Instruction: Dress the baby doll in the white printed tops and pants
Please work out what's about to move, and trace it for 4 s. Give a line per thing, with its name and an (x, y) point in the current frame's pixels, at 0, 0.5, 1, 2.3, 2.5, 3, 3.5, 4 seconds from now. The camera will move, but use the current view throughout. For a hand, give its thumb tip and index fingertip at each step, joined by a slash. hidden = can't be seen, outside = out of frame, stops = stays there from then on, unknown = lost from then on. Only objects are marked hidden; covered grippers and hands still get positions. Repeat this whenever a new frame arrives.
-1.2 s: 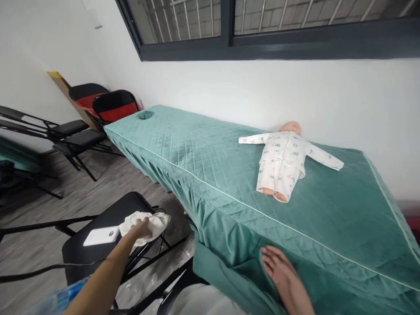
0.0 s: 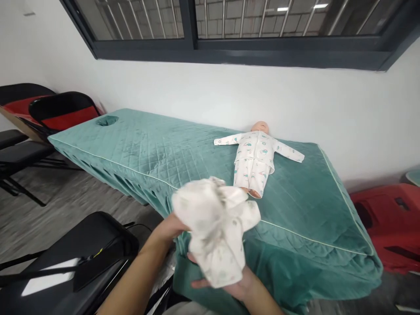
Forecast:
crumpled cream baby clothes: (215, 229) (273, 203) (313, 185) (312, 178) stops

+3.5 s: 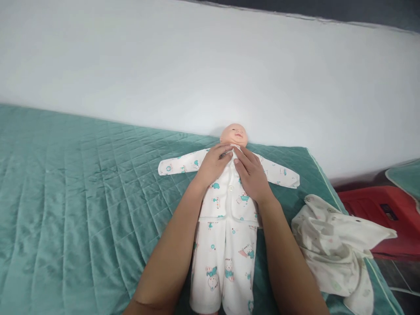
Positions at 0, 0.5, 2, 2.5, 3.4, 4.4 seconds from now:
left hand: (232, 153)/(238, 148) (230, 152)/(234, 148) (233, 162)/(239, 164) (232, 169)/(238, 166) (234, 171)/(239, 174) (228, 190)/(233, 189)
right hand: (236, 162)/(232, 148) (234, 157)/(230, 148) (238, 177)/(242, 163) (239, 183)/(235, 171) (239, 185)/(241, 171) (235, 190)/(240, 169)

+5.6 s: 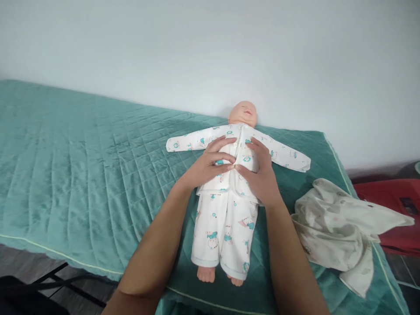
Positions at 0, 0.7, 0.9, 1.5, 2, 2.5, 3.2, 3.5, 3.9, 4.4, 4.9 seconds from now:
left hand: (234, 167)/(236, 166) (236, 164)/(236, 167) (236, 163)/(239, 164) (238, 169)/(249, 158) (237, 167)/(237, 166) (226, 152)/(222, 155) (192, 145)/(192, 144) (197, 145)/(199, 139) (212, 139)/(217, 129) (197, 133)/(203, 127) (204, 138)/(211, 129)
right hand: (238, 166)/(247, 146) (238, 167)/(247, 146) (242, 163)/(248, 146) (238, 163)/(248, 147) (264, 157)/(268, 160) (261, 154)/(265, 156) (272, 159)/(274, 156) (266, 153)/(270, 150) (266, 149)/(268, 157) (277, 153)/(283, 134) (266, 146)/(261, 137)

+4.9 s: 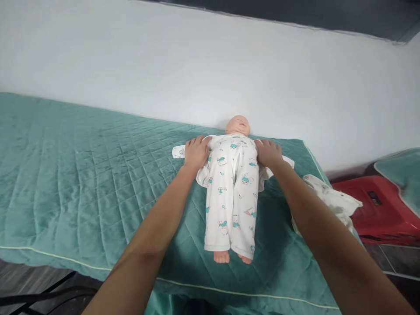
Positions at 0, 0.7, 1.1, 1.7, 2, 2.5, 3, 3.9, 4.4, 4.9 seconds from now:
baby doll: (234, 165) (234, 165) (234, 165) (234, 165) (234, 165) (236, 167) (246, 168) (240, 169) (234, 168) (233, 169)
white top with teal print: (233, 161) (233, 161) (235, 161) (234, 163) (235, 166) (234, 169) (235, 169) (233, 168) (230, 168) (230, 169)
left hand: (206, 146)/(212, 138) (202, 148)/(205, 139) (209, 151)/(206, 139) (205, 148)/(205, 139) (202, 145)/(202, 140) (198, 145)/(201, 140) (194, 148)/(197, 144) (194, 151)/(196, 144) (192, 155)/(199, 141) (261, 150)/(258, 149)
right hand: (258, 151)/(254, 144) (257, 154)/(251, 140) (259, 152)/(258, 149) (209, 146)/(206, 140) (207, 145)/(206, 144) (207, 149)/(205, 144) (219, 143)/(217, 139) (221, 139)/(218, 137) (270, 154)/(264, 146) (262, 152)/(260, 146)

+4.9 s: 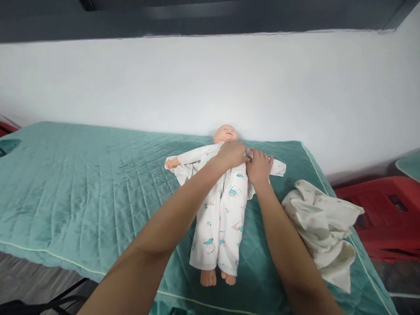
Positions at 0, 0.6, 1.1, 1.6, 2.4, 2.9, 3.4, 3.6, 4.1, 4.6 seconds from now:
baby doll: (223, 176) (215, 173) (215, 175) (210, 173) (207, 176) (211, 175) (211, 175) (211, 175) (215, 169) (214, 169)
white top with teal print: (229, 175) (238, 176) (241, 178) (241, 178) (232, 177) stops
white pants with teal print: (221, 207) (221, 207) (221, 207) (221, 207) (221, 207) (221, 207) (221, 207) (221, 207) (221, 207) (209, 198)
left hand: (247, 157)/(245, 155) (237, 157)/(240, 153) (245, 163)/(248, 163) (237, 154)/(242, 150) (241, 156)/(244, 149) (211, 150)/(213, 146) (190, 157)/(192, 164) (191, 158)/(193, 163) (197, 156)/(198, 154) (203, 156)/(203, 147)
right hand: (251, 158)/(250, 151) (259, 157)/(256, 153) (256, 156)/(254, 157) (261, 156)/(259, 155) (274, 155)/(276, 144) (237, 153)/(237, 145) (234, 155)/(235, 163) (231, 159)/(232, 171) (235, 156)/(235, 163) (231, 157)/(235, 151)

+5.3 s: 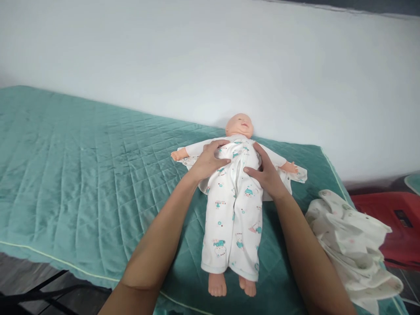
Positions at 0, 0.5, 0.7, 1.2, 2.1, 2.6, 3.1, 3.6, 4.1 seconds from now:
white pants with teal print: (234, 208) (234, 212) (233, 213) (233, 215) (233, 217) (234, 218) (235, 222) (235, 221) (234, 225)
left hand: (228, 162)/(229, 144) (227, 161)/(235, 163) (226, 161)/(233, 166) (226, 161)/(234, 160) (224, 162)/(230, 160) (222, 165)/(220, 170) (220, 177)/(212, 188) (220, 176)/(216, 183) (217, 176)/(216, 182)
right hand: (243, 169)/(253, 144) (243, 171)/(250, 151) (244, 169)/(248, 160) (236, 175)/(245, 159) (240, 170)/(247, 172) (239, 170)/(246, 171) (246, 173)/(249, 174) (250, 177)/(251, 178) (252, 191)/(253, 189)

